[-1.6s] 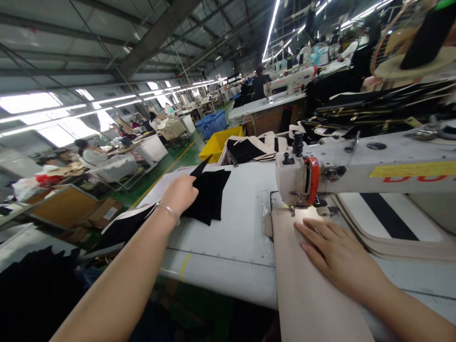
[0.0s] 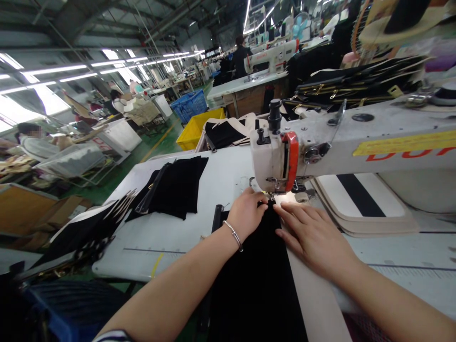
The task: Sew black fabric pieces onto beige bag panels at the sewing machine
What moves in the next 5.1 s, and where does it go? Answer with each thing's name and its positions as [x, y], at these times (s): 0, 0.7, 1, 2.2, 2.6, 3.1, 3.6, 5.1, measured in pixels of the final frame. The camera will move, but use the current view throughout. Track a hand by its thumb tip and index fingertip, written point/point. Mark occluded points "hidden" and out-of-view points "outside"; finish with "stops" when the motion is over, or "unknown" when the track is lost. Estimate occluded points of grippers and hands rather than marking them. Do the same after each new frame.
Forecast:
beige bag panel: [306, 276] [308, 272] [307, 276] [299, 240] [292, 219] [288, 207] [284, 198] [264, 166]
black fabric piece with zipper: [253, 276] [257, 270] [256, 271] [246, 236] [247, 218] [243, 201] [241, 184] [242, 169]
left hand: [266, 205]/[268, 205] [270, 219]/[275, 210] [270, 226]/[275, 213] [281, 273]/[289, 251] [274, 279]/[287, 275] [270, 249]/[282, 247] [264, 222]/[276, 220] [232, 171]/[227, 172]

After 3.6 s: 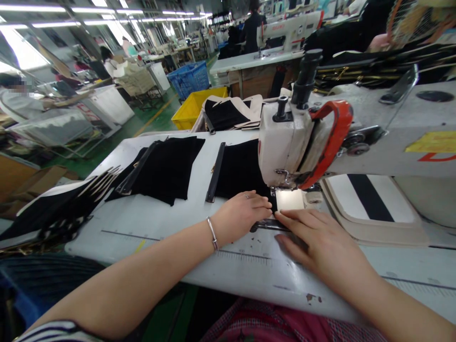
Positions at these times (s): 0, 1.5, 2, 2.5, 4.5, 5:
beige bag panel: [289, 195] [268, 156] [176, 170] [21, 192] stops
black fabric piece with zipper: [239, 173] [243, 157] [164, 177] [32, 212] stops
beige bag panel with black stripe: [370, 198] [370, 198] [370, 198] [365, 190] [291, 288] [282, 274]
left hand: [260, 217]/[273, 216] [230, 158]/[225, 158] unknown
right hand: [285, 237]/[277, 217] [285, 218]/[279, 201] [314, 217]/[306, 203] [339, 214]/[351, 195] unknown

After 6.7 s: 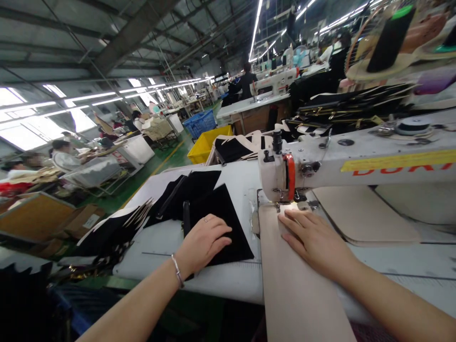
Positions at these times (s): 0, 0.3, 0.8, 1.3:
black fabric piece with zipper: [215, 230] [222, 242] [242, 274] [236, 267]
left hand: [226, 232]/[232, 226] [234, 199]/[227, 197] [272, 214]/[273, 219] [262, 206]/[258, 209]

